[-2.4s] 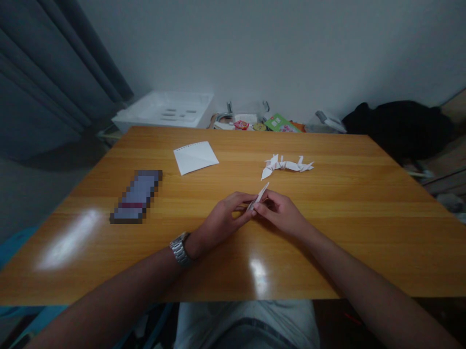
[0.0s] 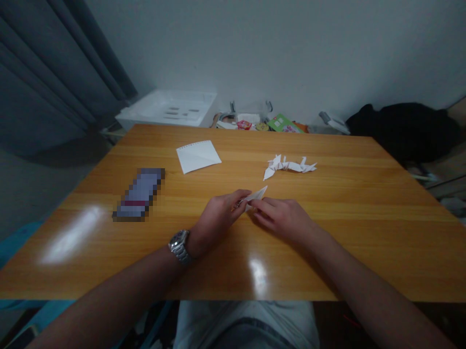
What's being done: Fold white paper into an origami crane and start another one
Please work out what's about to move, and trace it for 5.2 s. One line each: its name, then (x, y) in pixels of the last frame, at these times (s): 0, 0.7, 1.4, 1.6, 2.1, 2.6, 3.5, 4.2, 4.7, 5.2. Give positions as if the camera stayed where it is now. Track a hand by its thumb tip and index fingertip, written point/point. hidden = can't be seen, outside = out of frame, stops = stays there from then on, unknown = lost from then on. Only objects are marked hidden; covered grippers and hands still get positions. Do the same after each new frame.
small folded white paper: (254, 197) (250, 210) (249, 209) (249, 208) (250, 206) (252, 205) (249, 214) (251, 222) (251, 227) (249, 229)
left hand: (246, 204)/(249, 194) (248, 206)/(249, 201) (242, 203)/(248, 200) (242, 202)/(249, 195) (242, 198)/(253, 193) (244, 201)/(253, 194) (250, 199)/(247, 204) (252, 204)/(250, 206) (253, 207)/(250, 211) (252, 207)/(251, 211)
right hand: (256, 214)/(252, 210) (258, 216)/(255, 215) (262, 212)/(257, 210) (266, 208)/(258, 207) (269, 207)/(257, 204) (265, 196)/(263, 191) (258, 209)/(257, 210) (256, 209)/(256, 213) (254, 211)/(258, 217) (254, 213)/(258, 218)

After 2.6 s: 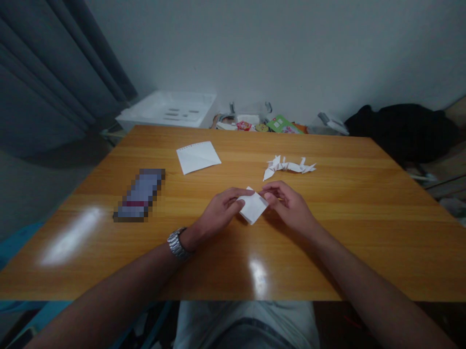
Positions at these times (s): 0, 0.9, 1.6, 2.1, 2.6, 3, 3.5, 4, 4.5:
small folded white paper: (252, 206) (249, 214) (251, 222) (251, 227) (250, 229) (248, 225) (247, 220) (248, 215) (254, 225)
left hand: (244, 201)/(254, 195) (250, 199)/(247, 205) (253, 205)/(250, 206) (254, 208)/(250, 211) (253, 208)/(251, 211) (251, 205)/(249, 209) (248, 199)/(245, 203) (248, 201)/(245, 204) (254, 208)/(252, 212)
right hand: (266, 196)/(263, 191) (258, 209)/(258, 210) (256, 209)/(257, 213) (254, 211)/(258, 217) (254, 213)/(259, 219) (253, 213)/(256, 218) (255, 212)/(255, 217) (258, 209)/(258, 214) (258, 206)/(257, 209)

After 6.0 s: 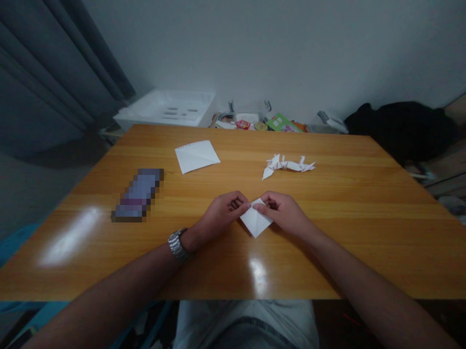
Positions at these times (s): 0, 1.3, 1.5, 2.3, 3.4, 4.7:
small folded white paper: (256, 218) (257, 199) stops
left hand: (250, 205)/(247, 208) (257, 213)/(253, 209) (256, 211)/(253, 206) (250, 206)/(249, 197) (252, 227)/(260, 210) (251, 211)/(254, 206)
right hand: (255, 206)/(259, 210) (259, 198)/(260, 200) (258, 198)/(259, 197) (261, 195)/(265, 199) (267, 198)/(257, 192) (268, 209)/(262, 204)

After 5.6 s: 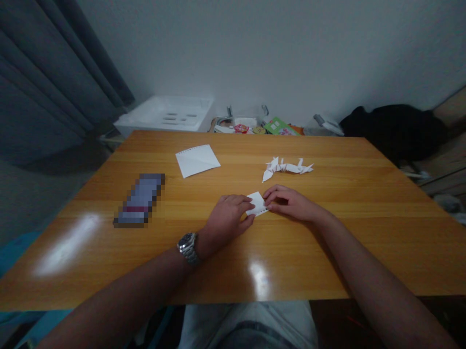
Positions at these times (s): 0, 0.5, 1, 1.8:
left hand: (253, 216)/(255, 208) (259, 229)/(269, 215) (259, 229)/(267, 215) (256, 231)/(263, 218)
right hand: (269, 208)/(266, 208) (267, 202)/(265, 204) (267, 201)/(268, 204) (263, 200)/(269, 204)

